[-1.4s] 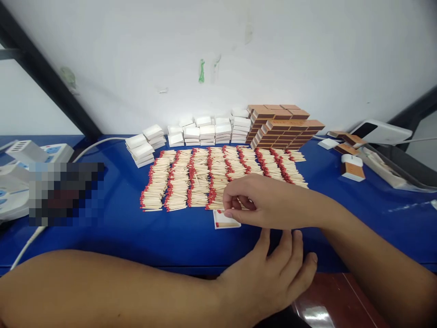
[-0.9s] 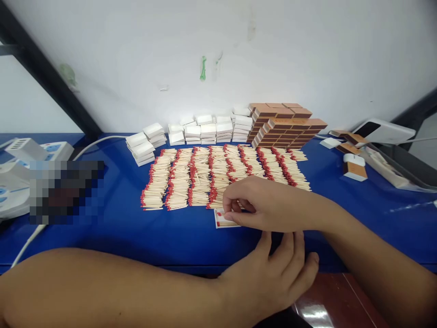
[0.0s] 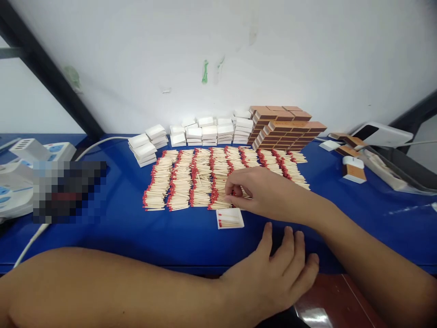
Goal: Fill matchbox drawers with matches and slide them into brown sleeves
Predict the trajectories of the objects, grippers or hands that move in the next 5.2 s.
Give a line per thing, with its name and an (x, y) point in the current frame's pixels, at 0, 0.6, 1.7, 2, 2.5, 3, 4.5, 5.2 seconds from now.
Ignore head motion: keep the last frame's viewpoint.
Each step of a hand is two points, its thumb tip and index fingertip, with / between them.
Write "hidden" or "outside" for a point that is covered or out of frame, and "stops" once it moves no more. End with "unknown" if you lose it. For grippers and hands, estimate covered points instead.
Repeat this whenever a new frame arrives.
small bunch of red-tipped matches: hidden (228, 197) (226, 216) (226, 219) (227, 217) hidden hidden hidden
right hand: (227, 197)/(234, 200) (227, 195)/(236, 198) (236, 217)/(237, 222) (232, 222)/(241, 224) (232, 216)/(241, 222) (238, 234)/(233, 213) (232, 244)/(238, 219) (232, 244)/(237, 218)

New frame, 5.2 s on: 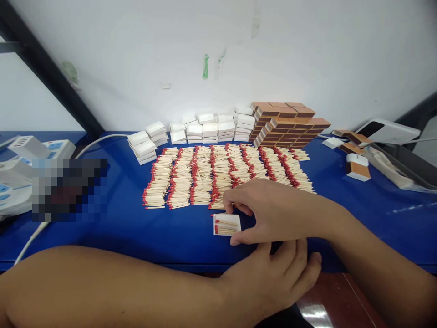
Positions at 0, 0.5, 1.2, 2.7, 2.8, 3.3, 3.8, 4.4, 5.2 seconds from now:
small bunch of red-tipped matches: hidden hidden (227, 205) (217, 215) (217, 214) (218, 212) (219, 213) (220, 212) (222, 200)
right hand: (233, 242)/(237, 216) (233, 243)/(239, 216) (233, 206)/(234, 211) (224, 212)/(223, 215) (224, 211)/(226, 217) (223, 210)/(228, 214) (225, 211)/(229, 215) (227, 210)/(233, 214) (227, 201)/(229, 204)

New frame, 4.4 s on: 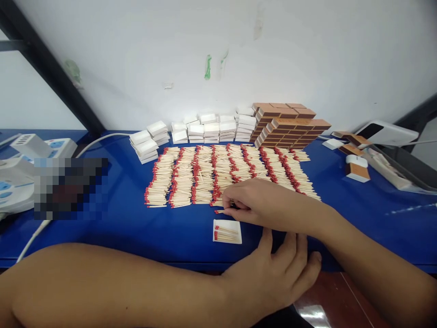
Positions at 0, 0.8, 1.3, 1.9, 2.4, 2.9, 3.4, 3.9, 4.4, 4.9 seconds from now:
white matchbox drawer: (227, 231) (227, 231) (227, 231) (227, 231) (225, 152) (224, 157) (223, 155) (222, 154) (224, 154) (224, 157)
small bunch of red-tipped matches: (221, 211) (224, 200) (220, 194) (233, 155) (251, 137) (236, 147) (233, 148) stops
left hand: (294, 277)/(318, 255) (297, 275)/(317, 254) (298, 276)/(318, 254) (214, 257)/(214, 220) (220, 160)/(214, 152) (217, 164)/(218, 151) (217, 162)/(216, 149) (215, 160)/(216, 148) (219, 161)/(217, 150) (218, 163)/(218, 151)
right hand: (228, 209)/(235, 214) (228, 200)/(231, 204) (222, 192)/(222, 198) (236, 158)/(236, 163) (256, 137)/(255, 141) (241, 149)/(239, 155) stops

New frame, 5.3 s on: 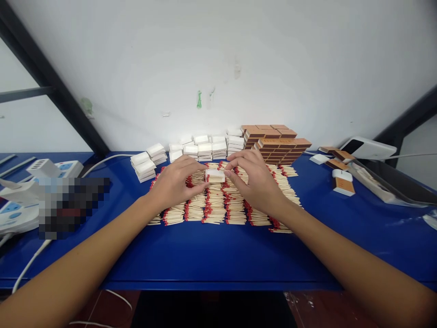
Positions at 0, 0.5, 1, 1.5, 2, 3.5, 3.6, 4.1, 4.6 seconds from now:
white matchbox drawer: (215, 176) (216, 177) (218, 178) (218, 181) (218, 184) (214, 177) stops
small bunch of red-tipped matches: (223, 169) (223, 171) (222, 171) (219, 177) (217, 181) hidden hidden hidden hidden
left hand: (210, 183)/(210, 171) (209, 182)/(210, 172) (211, 186)/(212, 176) (213, 189)/(213, 179) (215, 191)/(215, 180) (207, 184)/(204, 176) stops
right hand: (227, 170)/(227, 173) (227, 171)/(227, 174) (226, 172)/(225, 175) (223, 176)/(223, 179) (223, 179)/(222, 182) (226, 190)/(238, 191) (228, 187)/(239, 189) (233, 175)/(238, 178) (230, 180)/(235, 184)

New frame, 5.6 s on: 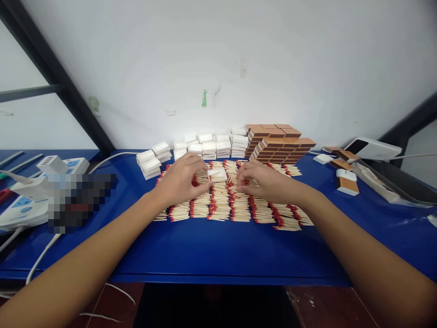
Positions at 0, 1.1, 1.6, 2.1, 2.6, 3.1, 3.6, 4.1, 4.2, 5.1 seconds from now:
white matchbox drawer: (217, 176) (222, 179) (223, 182) (223, 178) (222, 180) (224, 177) (225, 180) (224, 182) (223, 182) (223, 188)
small bunch of red-tipped matches: (235, 186) (233, 173) (233, 171) stops
left hand: (212, 182)/(211, 174) (216, 185)/(213, 182) (218, 189)/(218, 179) (218, 184)/(216, 177) (217, 185)/(216, 177) (216, 183)/(218, 171) (218, 183)/(213, 182) (223, 191)/(219, 179) (223, 191)/(220, 178) (223, 197)/(218, 187)
right hand: (233, 187)/(243, 191) (233, 171)/(236, 176) (235, 170)/(237, 174) (235, 171)/(237, 175) (235, 171)/(237, 174) (232, 171)/(235, 176) (228, 170)/(233, 178) (225, 172)/(232, 181) (226, 172)/(232, 180) (231, 168)/(233, 175)

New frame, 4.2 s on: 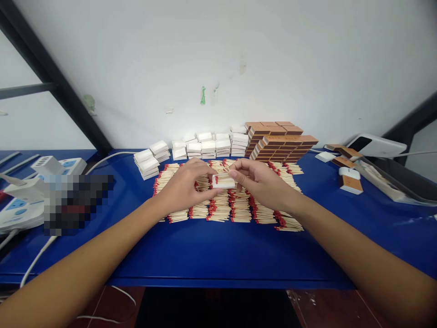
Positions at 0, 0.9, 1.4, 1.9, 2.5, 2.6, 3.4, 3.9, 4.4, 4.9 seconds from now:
left hand: (223, 191)/(219, 178) (223, 197)/(217, 187) (221, 196)/(219, 182) (219, 194)/(221, 182) (220, 196)/(225, 183) (220, 196)/(225, 183) (221, 196)/(223, 183) (220, 196)/(222, 184) (221, 195)/(221, 182) (222, 193)/(219, 180)

